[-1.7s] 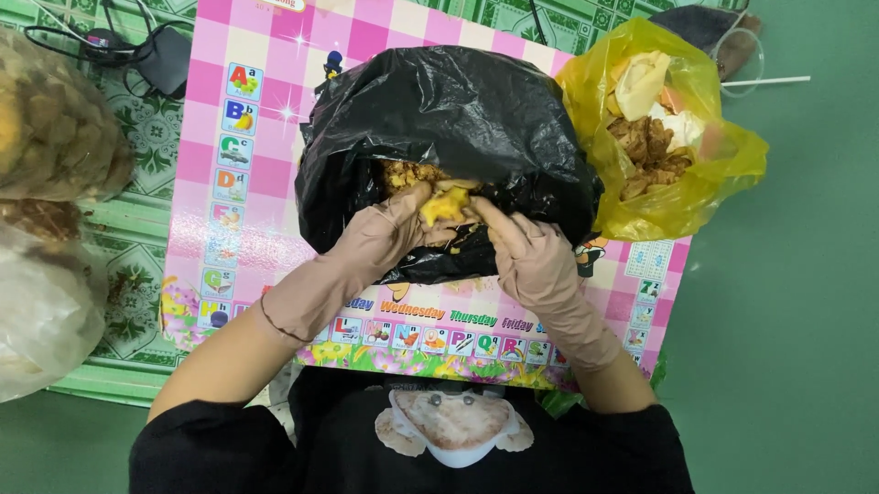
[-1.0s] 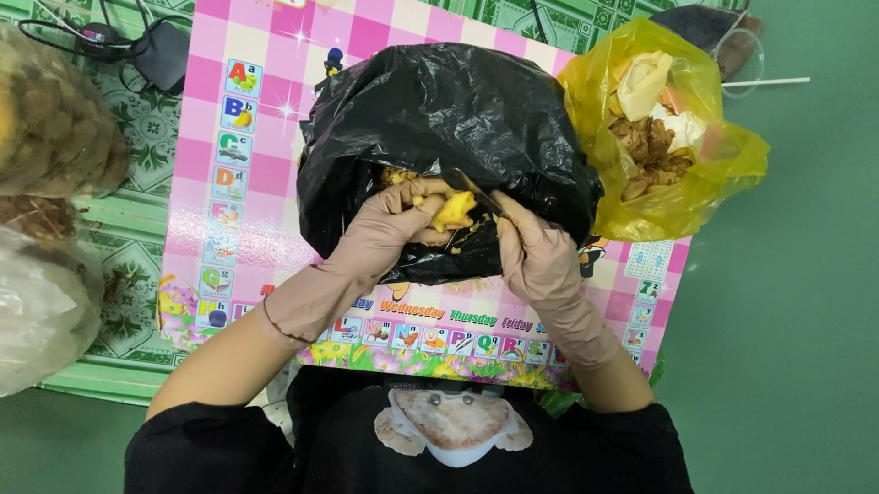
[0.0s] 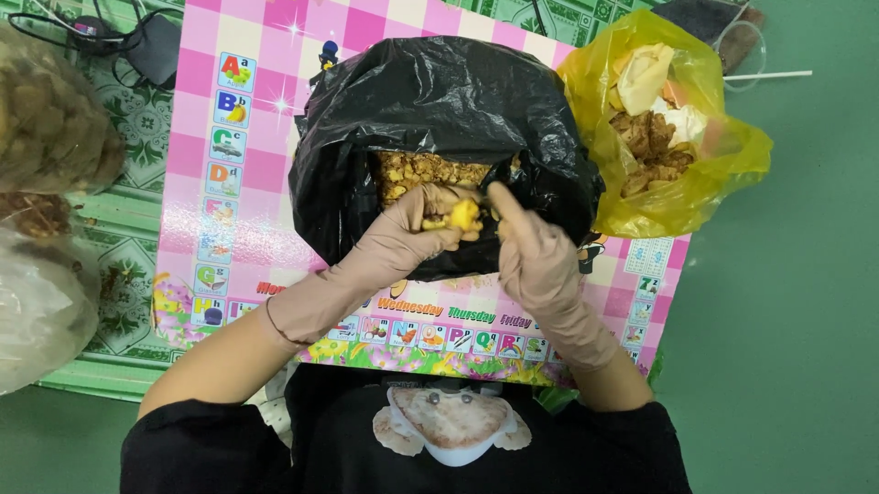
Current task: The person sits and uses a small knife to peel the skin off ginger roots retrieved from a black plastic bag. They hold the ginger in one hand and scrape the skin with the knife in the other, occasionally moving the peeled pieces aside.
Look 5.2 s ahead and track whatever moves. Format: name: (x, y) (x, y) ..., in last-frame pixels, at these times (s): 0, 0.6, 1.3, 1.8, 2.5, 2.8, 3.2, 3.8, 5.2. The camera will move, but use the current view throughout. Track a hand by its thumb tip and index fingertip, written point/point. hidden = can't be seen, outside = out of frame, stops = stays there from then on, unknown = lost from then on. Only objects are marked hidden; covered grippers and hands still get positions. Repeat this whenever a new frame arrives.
peeled yellow ginger piece: (459, 215) (447, 213) (440, 215) (445, 216) (444, 214) (445, 212) (445, 194) (448, 194) (443, 200)
small knife with orange-yellow handle: (519, 226) (503, 232) (492, 234) (514, 224) (519, 229) (522, 228) (517, 235) (512, 241) (507, 236)
left hand: (468, 231)/(466, 200) (463, 226)/(458, 218) (459, 225)/(442, 213) (467, 223)/(453, 205) (457, 217)/(458, 203) (459, 220)/(449, 203) (453, 204)/(448, 187) (452, 225)/(454, 170) (456, 219)/(449, 165)
right hand: (517, 228)/(505, 191) (481, 241)/(482, 194) (482, 228)/(476, 189) (497, 230)/(477, 189) (507, 222)/(493, 180) (499, 230)/(483, 193) (508, 229)/(495, 188) (500, 240)/(479, 207) (491, 240)/(482, 198)

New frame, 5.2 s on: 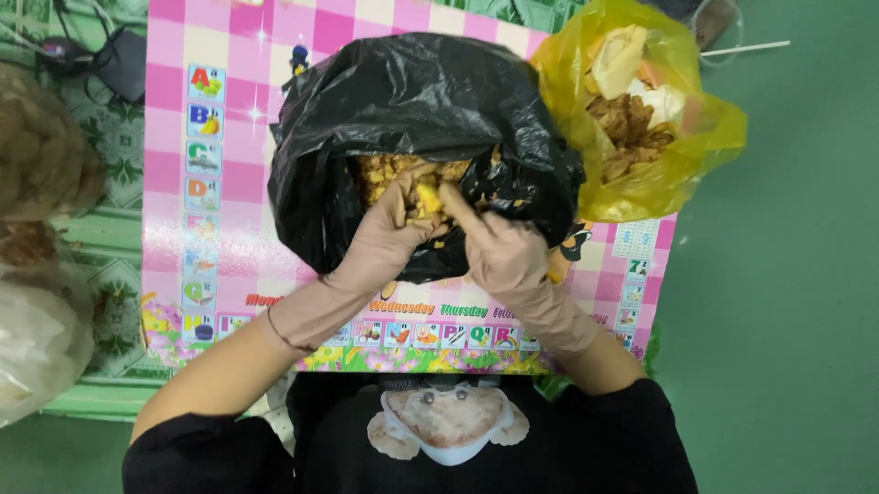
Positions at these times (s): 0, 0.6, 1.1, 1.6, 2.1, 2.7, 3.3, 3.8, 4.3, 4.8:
peeled yellow ginger piece: (427, 199) (426, 186) (432, 172) (472, 198) (437, 189) (450, 190) (438, 196) (435, 189) (431, 197) (415, 198)
small knife with orange-yellow handle: (492, 231) (508, 226) (525, 230) (547, 238) (531, 225) (549, 213) (537, 223) (544, 217) (545, 223) (529, 233)
left hand: (441, 217)/(430, 164) (433, 209)/(421, 183) (442, 202)/(431, 178) (490, 209)/(476, 178) (451, 209)/(435, 172) (450, 215)/(445, 170) (453, 212)/(441, 170) (453, 206)/(443, 169) (457, 200)/(427, 154) (434, 209)/(400, 170)
right hand: (477, 236)/(463, 195) (493, 215)/(443, 200) (484, 239)/(473, 202) (507, 210)/(501, 181) (499, 190)/(494, 168) (504, 214)/(485, 171) (498, 220)/(485, 177) (512, 215)/(490, 170) (511, 221)/(503, 173) (489, 225)/(475, 185)

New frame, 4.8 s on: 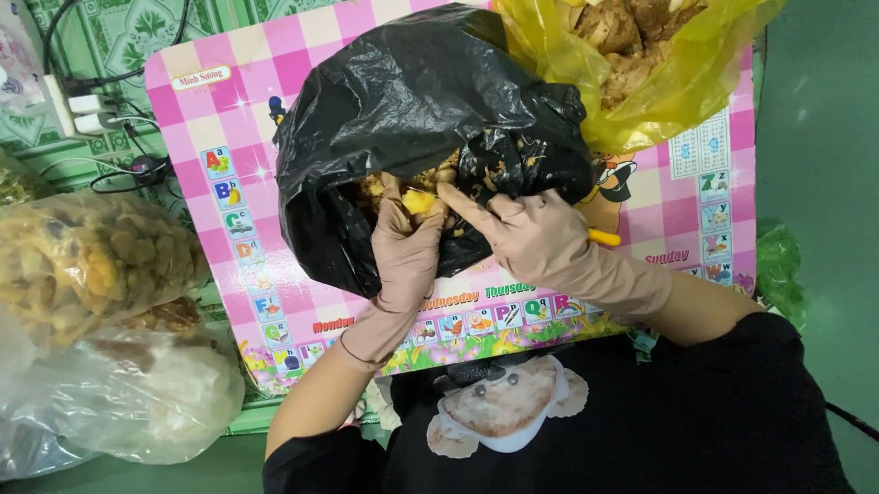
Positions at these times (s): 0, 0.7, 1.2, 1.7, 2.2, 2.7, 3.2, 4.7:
peeled yellow ginger piece: (419, 202) (429, 199) (439, 204) (419, 202) (410, 198) (371, 199) (413, 211) (446, 222)
small knife with orange-yellow handle: (519, 213) (536, 194) (529, 217) (533, 195) (512, 199) (526, 203) (505, 205) (502, 210)
left hand: (439, 207)/(398, 179) (446, 212)/(434, 212) (452, 202)/(431, 208) (444, 205)/(417, 182) (435, 210)/(421, 171) (397, 193)/(390, 173) (449, 237)/(416, 166) (457, 236)/(457, 208)
right hand: (475, 217)/(441, 184) (498, 201)/(466, 167) (495, 226)/(453, 191) (511, 207)/(465, 155) (498, 193)/(470, 156) (498, 187)/(474, 140) (493, 197)/(463, 149) (477, 219)/(434, 200)

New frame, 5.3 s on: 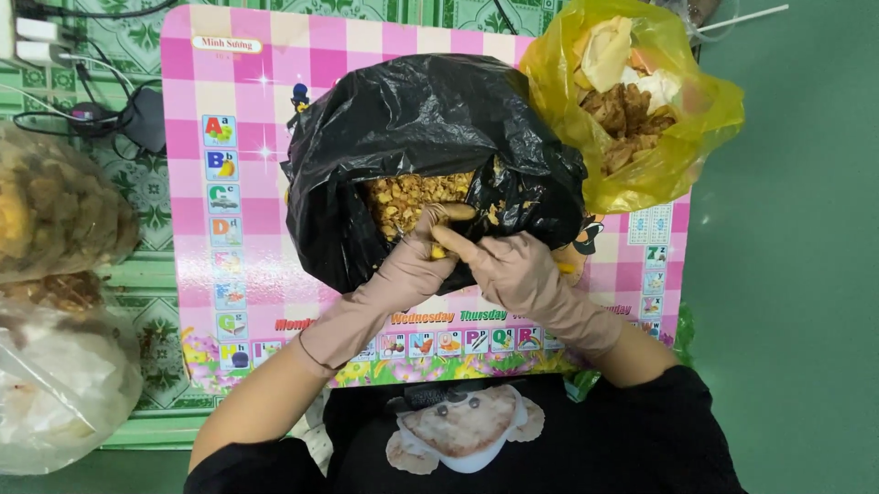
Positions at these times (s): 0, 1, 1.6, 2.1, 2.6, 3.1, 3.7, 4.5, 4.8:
peeled yellow ginger piece: (438, 250) (441, 252) (437, 243) (436, 233) (429, 233) (450, 249) (435, 229) (436, 239) (435, 249)
small knife with orange-yellow handle: (497, 252) (500, 251) (501, 253) (499, 253) (499, 253) (508, 260) (513, 243) (493, 243) (497, 251)
left hand: (455, 246)/(466, 215) (475, 266)/(473, 214) (461, 249)/(457, 207) (448, 253)/(450, 204) (453, 260)/(450, 216) (470, 265)/(471, 215) (462, 244)/(451, 184) (457, 241)/(451, 190) (458, 249)/(453, 186)
right hand: (480, 252)/(447, 235) (491, 256)/(461, 240) (477, 264)/(444, 230) (472, 278)/(450, 243) (480, 266)/(449, 241) (492, 290)/(468, 246) (483, 265)/(463, 217) (462, 244)/(450, 205) (460, 243)/(447, 213)

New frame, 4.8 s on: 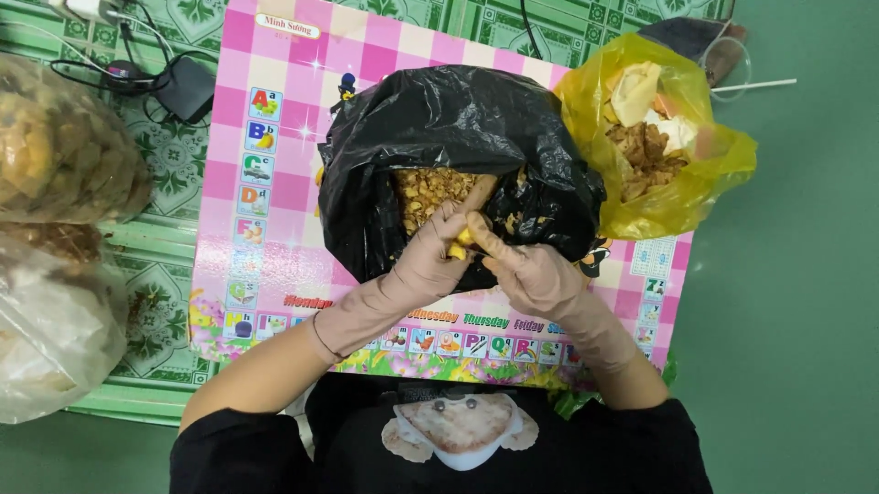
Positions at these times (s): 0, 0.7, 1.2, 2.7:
small knife with orange-yellow handle: (514, 257) (515, 259) (523, 235) (552, 259)
left hand: (482, 246)/(488, 186) (483, 246)/(494, 200) (482, 241)/(472, 181) (405, 212)/(464, 186)
right hand: (479, 245)/(472, 213) (485, 264)/(470, 222) (513, 233)/(515, 188) (510, 228)/(494, 247)

